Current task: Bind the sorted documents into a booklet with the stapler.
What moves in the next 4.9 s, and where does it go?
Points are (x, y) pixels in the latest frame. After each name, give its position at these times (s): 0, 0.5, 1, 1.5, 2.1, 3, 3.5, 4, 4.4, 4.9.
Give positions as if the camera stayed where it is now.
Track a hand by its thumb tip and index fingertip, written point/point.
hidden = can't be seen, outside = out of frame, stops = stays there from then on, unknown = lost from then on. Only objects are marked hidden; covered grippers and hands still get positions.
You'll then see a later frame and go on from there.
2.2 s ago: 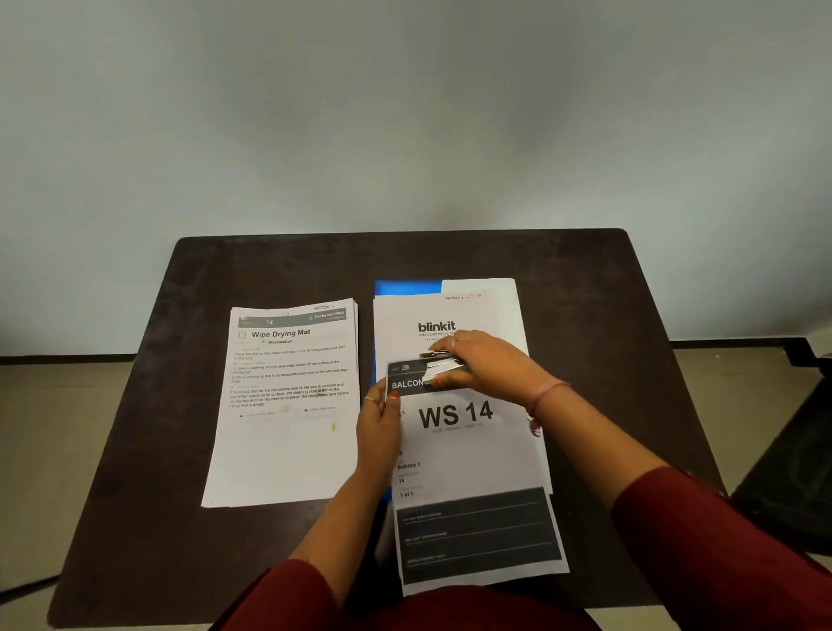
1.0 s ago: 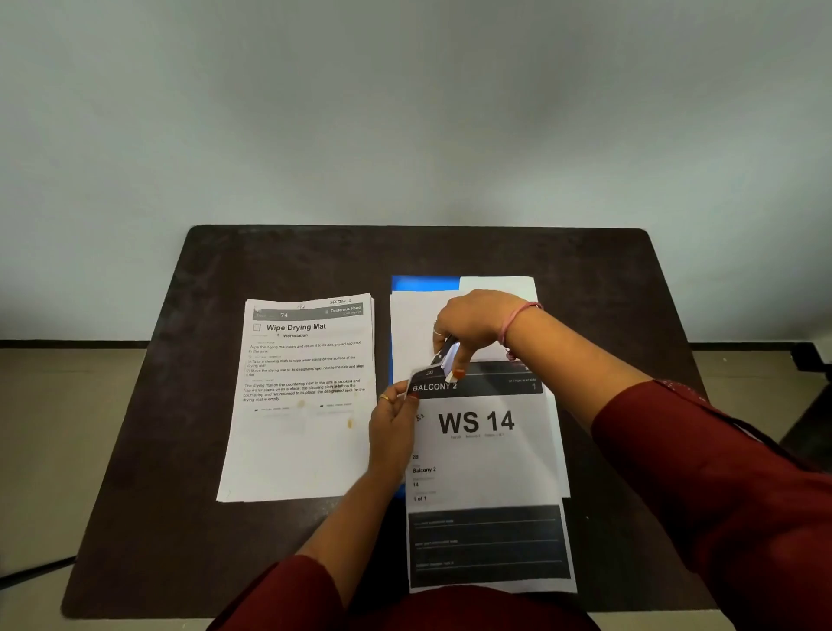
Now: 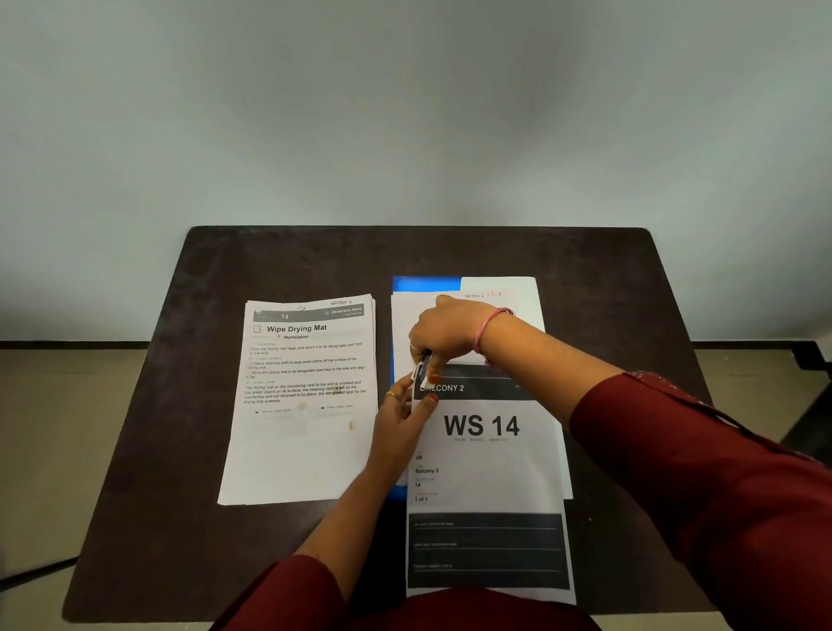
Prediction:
small silver stapler: (422, 373) (421, 373) (485, 329) (631, 453) (636, 465) stops
WS 14 document set: (487, 479) (489, 483) (490, 483) (479, 477) (441, 443) (299, 385) (310, 392) (303, 389) stops
blinkit document set: (403, 338) (403, 338) (403, 338) (403, 338) (403, 338) (403, 338) (403, 338) (459, 380) (459, 379) (473, 385)
left hand: (431, 392)/(424, 378) (428, 385)/(415, 389) (420, 410)/(424, 408) (415, 402)/(421, 404) (362, 375)/(372, 375) (243, 394)/(234, 390) (274, 371)/(239, 356) (415, 385)/(398, 378) (416, 386)/(400, 378) (414, 391)/(407, 379)
right hand: (420, 370)/(416, 356) (415, 371)/(418, 363) (469, 340)/(468, 319) (618, 453)/(648, 467) (497, 444)/(505, 419) (356, 407)/(362, 384) (414, 379)/(428, 367) (516, 388)/(538, 370) (511, 384)/(532, 373) (524, 388)/(519, 386)

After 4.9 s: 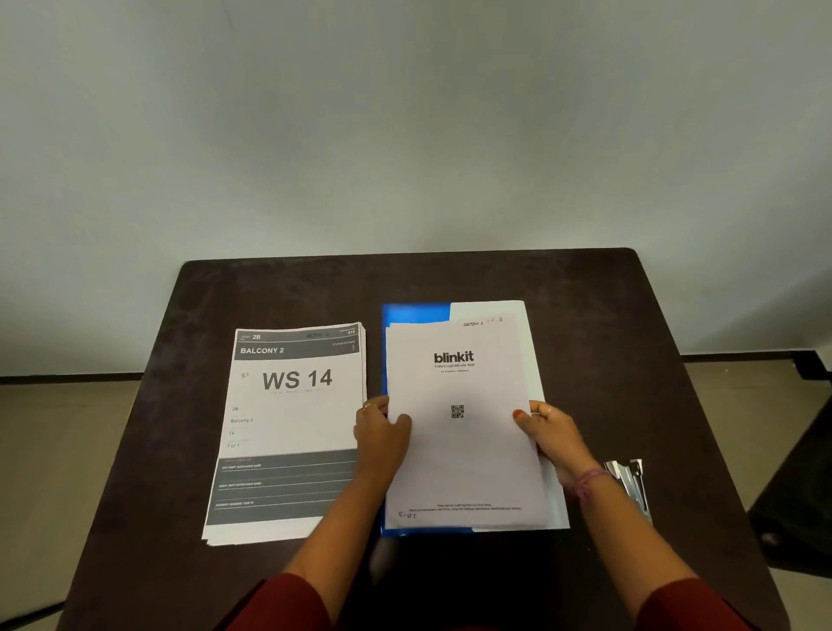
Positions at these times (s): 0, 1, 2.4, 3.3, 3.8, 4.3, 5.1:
blinkit document set: (459, 416) (469, 488) (458, 497) (466, 502) (469, 506) (474, 513) (468, 506)
left hand: (404, 421)/(397, 409) (407, 440)/(396, 423) (412, 434)/(398, 392) (400, 457)/(407, 444) (397, 463)/(409, 454) (407, 461)/(425, 444) (407, 464)/(411, 457)
right hand: (515, 414)/(510, 413) (535, 444)/(548, 426) (518, 444)/(513, 438) (517, 391)/(514, 379) (528, 393)/(517, 380) (529, 426)/(507, 436) (519, 409)/(529, 404)

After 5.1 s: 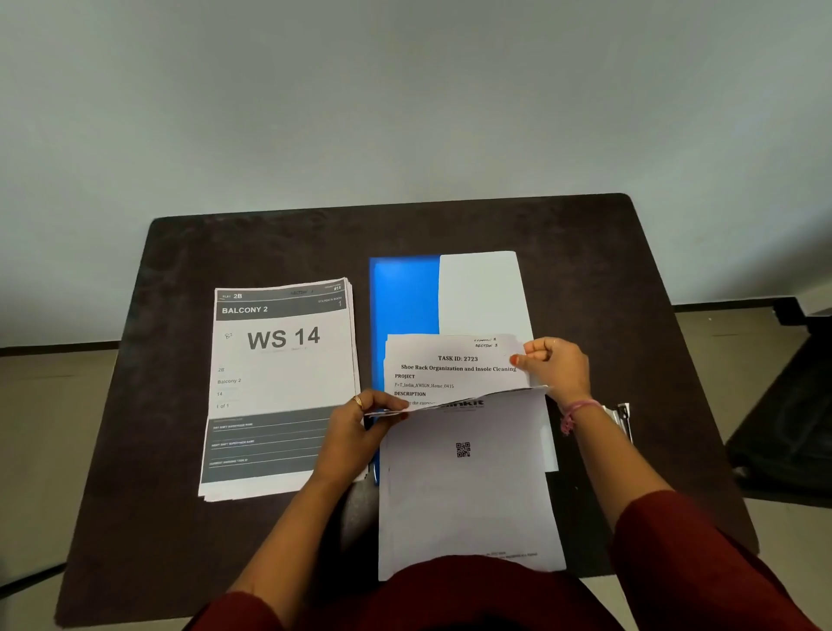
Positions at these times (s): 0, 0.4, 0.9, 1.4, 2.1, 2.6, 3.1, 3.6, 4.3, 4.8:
blinkit document set: (464, 449) (465, 449) (466, 450) (468, 448) (470, 451) (468, 451) (469, 452) (464, 461) (458, 459) (473, 372)
left hand: (400, 416)/(404, 409) (405, 424)/(410, 412) (398, 423)/(377, 408) (400, 424)/(398, 412) (401, 427)/(384, 416) (404, 430)/(407, 419) (403, 426)/(376, 404) (396, 412)/(391, 393) (423, 422)/(397, 401) (420, 353)/(409, 333)
right hand: (511, 359)/(521, 354) (519, 384)/(522, 375) (504, 359)/(522, 354) (512, 374)/(518, 371) (504, 372)/(516, 360) (522, 390)/(522, 381) (504, 375)/(512, 366) (522, 392)/(509, 385) (497, 402)/(504, 395) (543, 342)/(542, 318)

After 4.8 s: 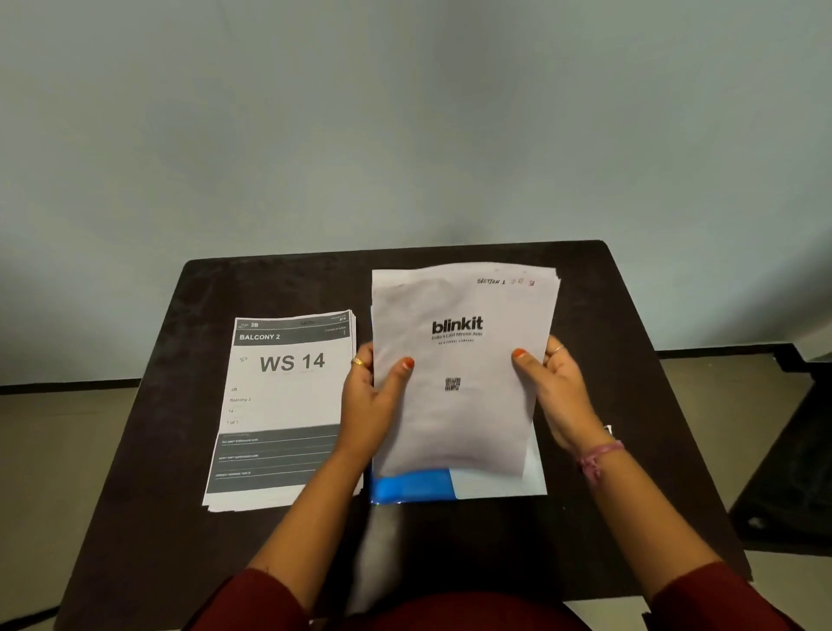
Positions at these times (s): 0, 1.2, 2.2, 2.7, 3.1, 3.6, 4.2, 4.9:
small silver stapler: (608, 431) (608, 431) (608, 431) (599, 432) (494, 374) (414, 339) (401, 346) (398, 350)
blinkit document set: (454, 380) (459, 339) (455, 423) (446, 438) stops
left hand: (408, 361)/(398, 343) (408, 338)/(402, 324) (392, 339)/(400, 339) (383, 353)/(390, 351) (389, 359)/(392, 356) (387, 360)/(383, 360) (395, 358)/(382, 355) (405, 362)/(395, 361)
right hand: (516, 355)/(515, 334) (524, 333)/(519, 318) (529, 408)/(522, 399) (585, 441)/(605, 429) (486, 366)/(482, 353) (413, 348)/(406, 326) (402, 351)/(392, 339) (399, 350)/(389, 345)

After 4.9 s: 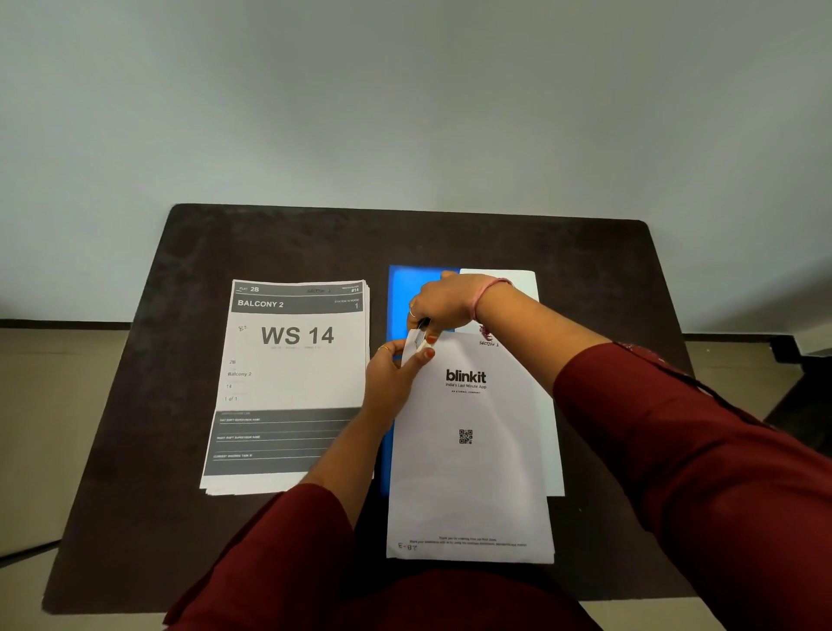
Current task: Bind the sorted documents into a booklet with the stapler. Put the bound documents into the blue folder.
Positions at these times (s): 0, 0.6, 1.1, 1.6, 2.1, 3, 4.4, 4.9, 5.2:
small silver stapler: (421, 336) (423, 339) (544, 339) (600, 439) (602, 449) stops
blinkit document set: (467, 438) (470, 437) (470, 437) (470, 442) (469, 442) (337, 389) (295, 381) (294, 387) (295, 396)
left hand: (428, 348)/(414, 345) (430, 364)/(406, 350) (413, 391)/(410, 388) (408, 417)/(413, 414) (403, 403)/(407, 391) (275, 376)/(277, 365) (266, 381)/(243, 381) (264, 387)/(246, 381) (265, 404)/(253, 394)
right hand: (421, 335)/(409, 327) (418, 337)/(403, 327) (529, 341)/(540, 318) (589, 442)/(610, 436) (545, 412)/(578, 390) (415, 401)/(411, 385) (331, 377)/(363, 371) (333, 386)/(359, 363) (334, 392)/(339, 375)

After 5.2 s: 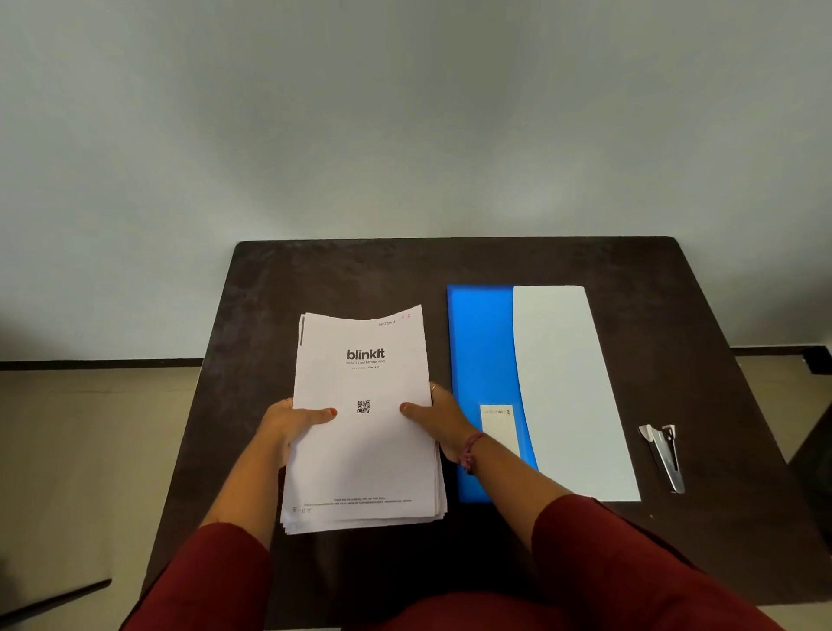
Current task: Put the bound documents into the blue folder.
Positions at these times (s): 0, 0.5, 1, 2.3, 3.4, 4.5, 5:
blinkit document set: (364, 411) (467, 396) (543, 410) (535, 384) (532, 374) stops
blue folder with white flap: (533, 386) (533, 386) (524, 301) (388, 396) (377, 378) (373, 377) (391, 377)
left hand: (337, 419)/(322, 412) (409, 378)/(415, 392) (462, 422)/(465, 430) (303, 422)/(294, 419) (344, 402)/(337, 372) (378, 393)/(353, 358) (383, 396)/(353, 359)
right hand: (402, 405)/(403, 390) (510, 397)/(506, 379) (581, 411)/(580, 395) (571, 392)/(570, 378) (469, 365)/(474, 351) (382, 364)/(389, 353) (510, 346)/(503, 349)

